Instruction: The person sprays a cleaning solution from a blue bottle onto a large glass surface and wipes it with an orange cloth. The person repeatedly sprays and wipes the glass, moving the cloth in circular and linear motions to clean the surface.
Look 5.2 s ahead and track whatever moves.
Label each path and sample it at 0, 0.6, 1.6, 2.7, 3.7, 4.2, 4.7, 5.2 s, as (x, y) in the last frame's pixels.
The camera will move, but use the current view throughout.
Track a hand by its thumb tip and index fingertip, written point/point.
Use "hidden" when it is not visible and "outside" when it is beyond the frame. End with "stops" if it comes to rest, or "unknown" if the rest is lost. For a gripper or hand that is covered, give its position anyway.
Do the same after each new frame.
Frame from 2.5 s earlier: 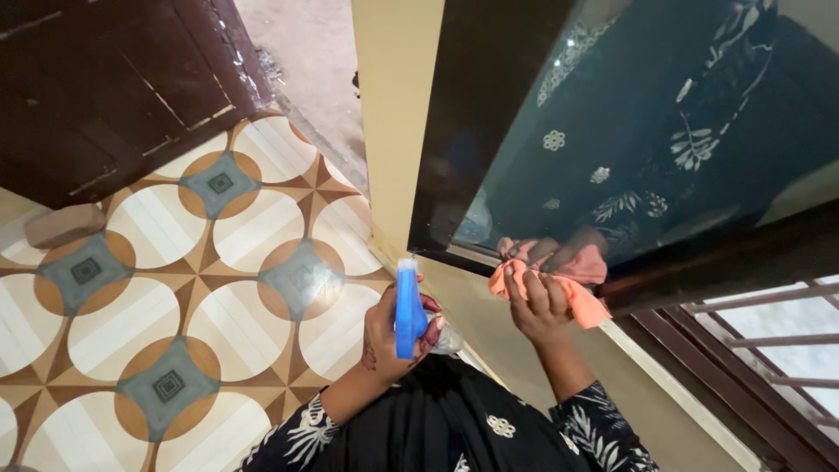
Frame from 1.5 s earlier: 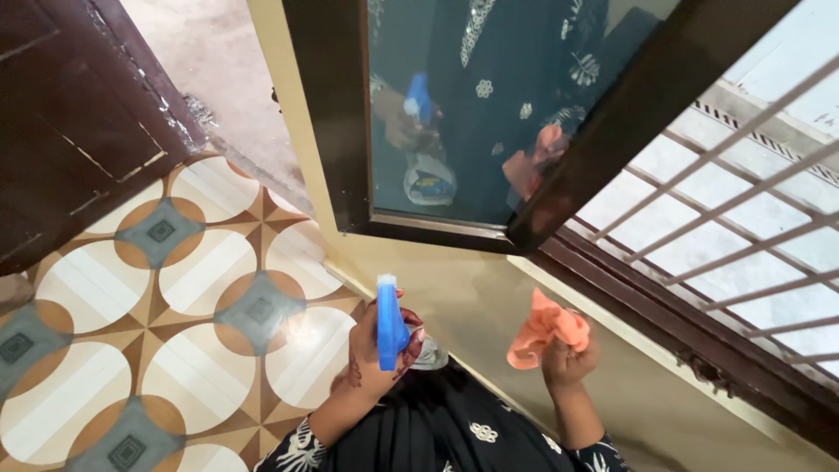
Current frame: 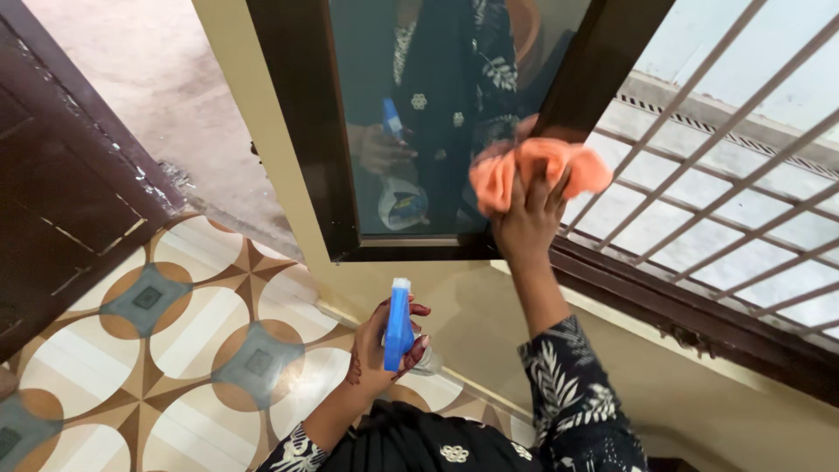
spray bottle with blue trigger head: (400, 333) (390, 308) (331, 322) (343, 326) (348, 321) (352, 316) (318, 314) (303, 306)
orange cloth: (540, 170) (519, 154) (423, 233) (392, 244) (422, 245) (485, 257) (377, 242) (442, 237)
left hand: (425, 338)/(413, 296) (416, 312)/(397, 272) (359, 319)/(332, 286) (362, 320)/(345, 289) (381, 317)/(358, 283) (384, 312)/(357, 278) (350, 305)/(323, 277) (333, 298)/(306, 270)
right hand: (496, 196)/(512, 166) (481, 185)/(500, 152) (404, 251)/(402, 231) (377, 268)/(371, 241) (410, 263)/(404, 240) (473, 274)/(473, 251) (368, 263)/(359, 242) (418, 254)/(426, 234)

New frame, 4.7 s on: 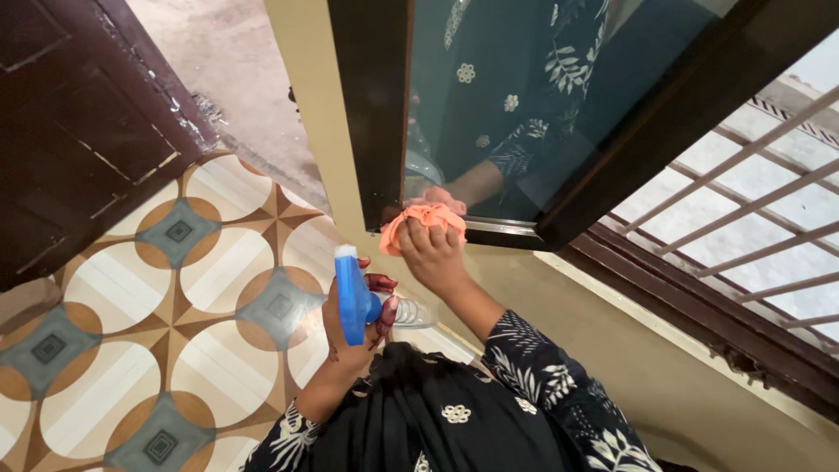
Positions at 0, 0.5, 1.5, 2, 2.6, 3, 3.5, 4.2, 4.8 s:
spray bottle with blue trigger head: (359, 303) (344, 293) (371, 324) (409, 360) (422, 325) (422, 292) (415, 284) (392, 272) (391, 284)
orange cloth: (422, 226) (493, 228) (536, 231) (537, 236) (489, 265) (561, 257) (630, 196) (460, 248) (511, 269)
left hand: (394, 297)/(367, 264) (377, 287)/(350, 254) (405, 320)/(380, 285) (440, 363)/(425, 326) (445, 329)/(441, 294) (452, 303)/(443, 260) (442, 296)/(441, 252) (420, 284)/(418, 246) (415, 297)/(418, 259)
right hand: (410, 246)/(404, 224) (463, 242)/(476, 223) (503, 248)/(524, 225) (511, 263)/(525, 231) (471, 285)/(479, 259) (542, 266)/(550, 249) (578, 191)/(632, 178) (437, 259)/(439, 248) (483, 270)/(500, 262)

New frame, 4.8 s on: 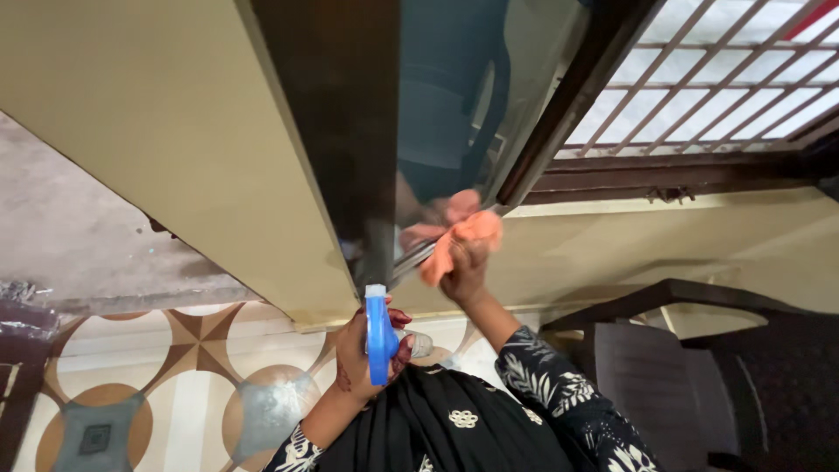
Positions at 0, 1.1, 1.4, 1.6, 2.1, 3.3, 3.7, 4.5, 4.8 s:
spray bottle with blue trigger head: (381, 340) (388, 337) (365, 336) (347, 312) (319, 305) (303, 313) (317, 325) (334, 326) (341, 334)
orange cloth: (461, 241) (407, 222) (471, 170) (455, 126) (409, 223) (446, 180) (415, 138) (459, 198) (396, 241)
left hand: (411, 334)/(389, 298) (408, 330)/(382, 301) (391, 325)/(358, 294) (379, 304)/(342, 266) (355, 296)/(309, 259) (330, 304)/(301, 274) (341, 313)/(310, 284) (356, 318)/(327, 289) (365, 323)/(338, 296)
right hand: (439, 258)/(450, 243) (398, 251)/(389, 231) (450, 190)/(461, 154) (433, 157)/(436, 117) (390, 244)/(384, 226) (417, 208)/(425, 172) (386, 166)/(410, 116) (439, 219)/(450, 193) (381, 262)/(386, 230)

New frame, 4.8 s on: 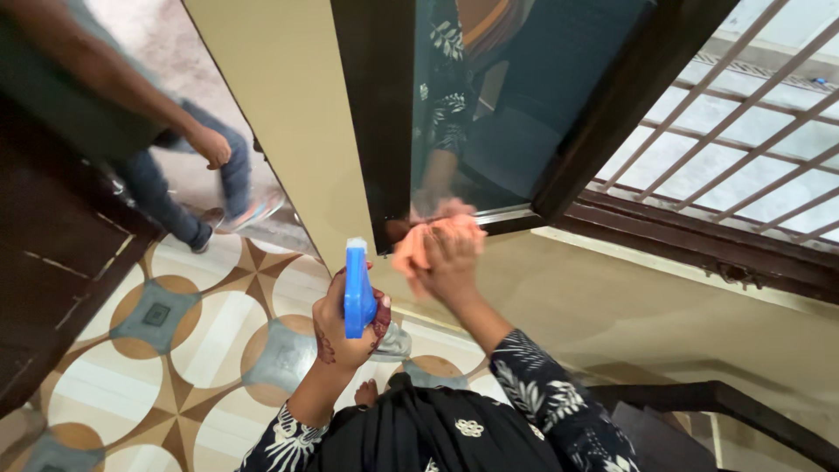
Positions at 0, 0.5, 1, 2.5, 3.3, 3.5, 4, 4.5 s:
spray bottle with blue trigger head: (359, 296) (371, 306) (350, 296) (351, 302) (328, 296) (325, 295) (322, 287) (309, 291)
orange cloth: (437, 244) (508, 223) (443, 237) (460, 214) (467, 140) (439, 214) (426, 239) (427, 192)
left hand: (383, 296)/(368, 263) (394, 302)/(376, 269) (375, 291)/(356, 258) (377, 296)/(356, 265) (355, 294)/(342, 259) (349, 294)/(339, 259) (345, 290)/(337, 253) (333, 292)/(325, 256)
right hand: (418, 258)/(431, 231) (481, 236)/(493, 209) (420, 260)/(429, 228) (444, 241)/(437, 210) (420, 158)/(447, 122) (401, 224)/(426, 195) (393, 248)/(436, 219) (387, 187)/(458, 173)

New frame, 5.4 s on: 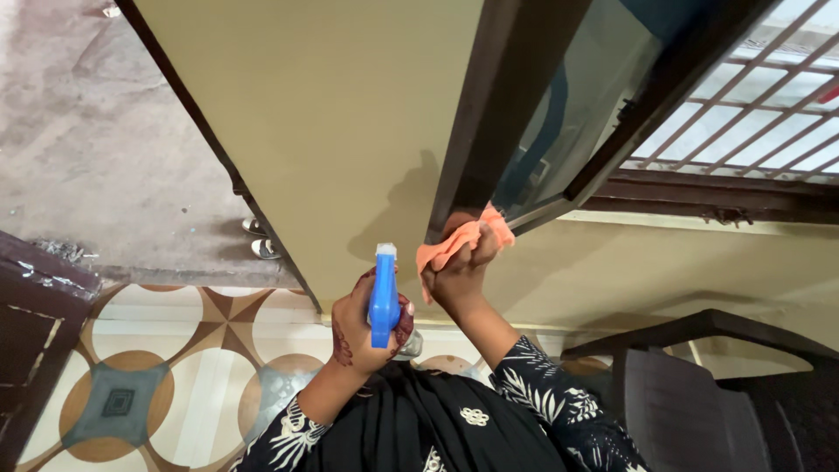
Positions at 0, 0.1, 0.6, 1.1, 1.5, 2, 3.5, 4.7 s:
spray bottle with blue trigger head: (385, 305) (387, 304) (392, 309) (401, 318) (420, 312) (439, 299) (424, 339) (370, 323)
orange cloth: (463, 243) (460, 244) (461, 235) (505, 187) (516, 177) (478, 193) (461, 240) (477, 246)
left hand: (408, 300)/(392, 266) (410, 302)/(395, 267) (416, 306)/(399, 272) (424, 311)/(405, 278) (440, 300)/(418, 269) (456, 290)/(434, 257) (444, 327)/(423, 295) (393, 326)/(389, 288)
right hand: (424, 252)/(470, 235) (420, 262)/(463, 242) (432, 258)/(451, 232) (453, 210)/(470, 181) (471, 191)/(496, 160) (458, 217)/(470, 188) (441, 262)/(455, 230) (480, 251)/(485, 224)

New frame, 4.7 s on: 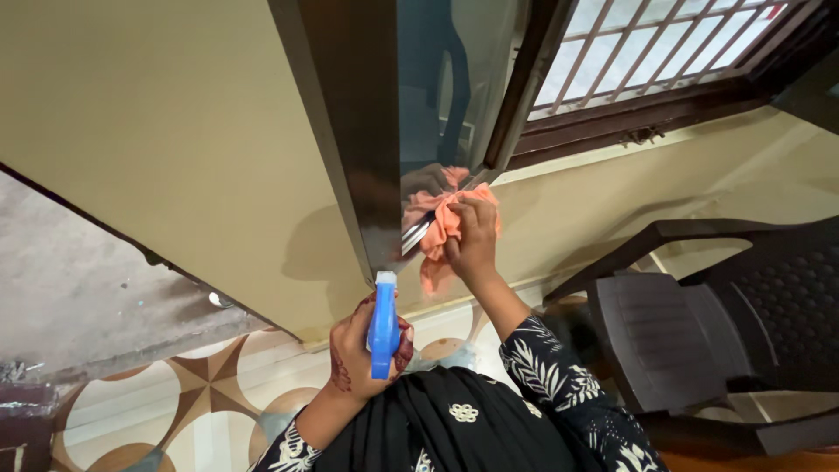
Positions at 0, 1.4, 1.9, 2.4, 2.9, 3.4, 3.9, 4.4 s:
spray bottle with blue trigger head: (384, 332) (431, 310) (446, 254) (421, 266) (430, 280) (408, 319) (421, 300) (409, 321)
orange cloth: (455, 226) (442, 189) (454, 233) (456, 250) (465, 215) (427, 169) (412, 227) (364, 131)
left hand: (407, 327)/(391, 293) (448, 297)/(415, 274) (464, 253)/(420, 230) (438, 260)/(397, 243) (451, 270)/(413, 248) (423, 295)/(383, 284) (437, 283)/(396, 268) (418, 296)/(386, 291)
right hand: (459, 229)/(457, 202) (438, 211)/(451, 177) (457, 253)/(438, 210) (550, 222)/(552, 197) (476, 236)/(460, 198) (389, 203)/(408, 152) (405, 250)/(408, 210) (365, 183)/(369, 152)

